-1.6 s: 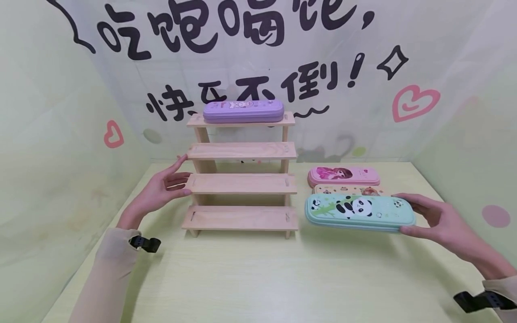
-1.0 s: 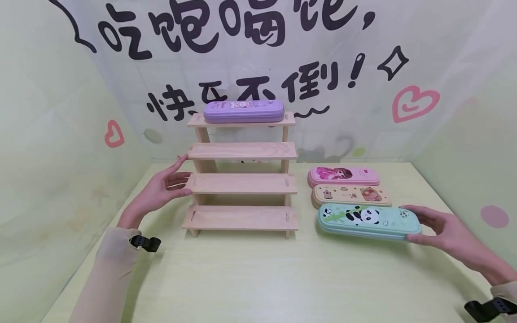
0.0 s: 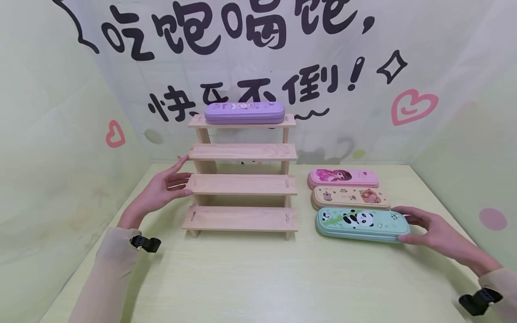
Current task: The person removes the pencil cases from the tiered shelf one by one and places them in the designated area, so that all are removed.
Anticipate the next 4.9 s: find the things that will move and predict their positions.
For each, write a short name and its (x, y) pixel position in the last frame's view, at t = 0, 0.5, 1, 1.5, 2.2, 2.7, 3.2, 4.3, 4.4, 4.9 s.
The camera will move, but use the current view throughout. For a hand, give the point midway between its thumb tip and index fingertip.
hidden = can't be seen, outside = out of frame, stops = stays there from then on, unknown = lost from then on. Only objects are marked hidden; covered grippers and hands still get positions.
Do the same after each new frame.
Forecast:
right hand: (399, 224) (397, 224) (395, 223) (396, 223) (397, 223) (391, 205) (347, 179) (294, 119) (291, 116) (280, 108)

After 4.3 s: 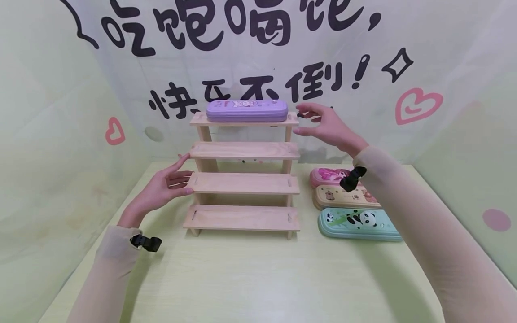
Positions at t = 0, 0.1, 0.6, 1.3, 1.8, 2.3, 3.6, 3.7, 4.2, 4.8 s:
purple cartoon pencil case: (247, 110) (247, 110) (247, 110) (247, 111) (248, 111) (248, 111) (259, 117) (261, 119) (266, 129) (276, 145)
right hand: (297, 117) (294, 114) (283, 106) (279, 107) (278, 109) (278, 110) (291, 116) (292, 118) (300, 127) (311, 143)

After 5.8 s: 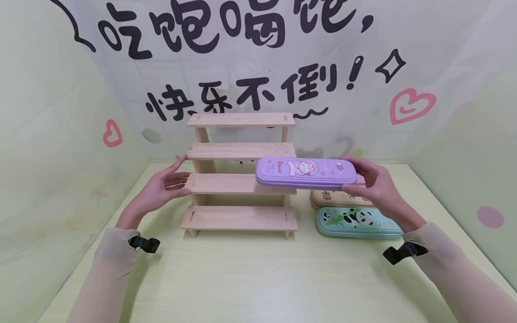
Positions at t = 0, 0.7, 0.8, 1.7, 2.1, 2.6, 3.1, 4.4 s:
purple cartoon pencil case: (305, 172) (332, 193) (336, 196) (371, 228) (375, 241) (377, 252) stops
right hand: (343, 174) (371, 194) (375, 197) (415, 233) (418, 244) (420, 251) (418, 254) (413, 254)

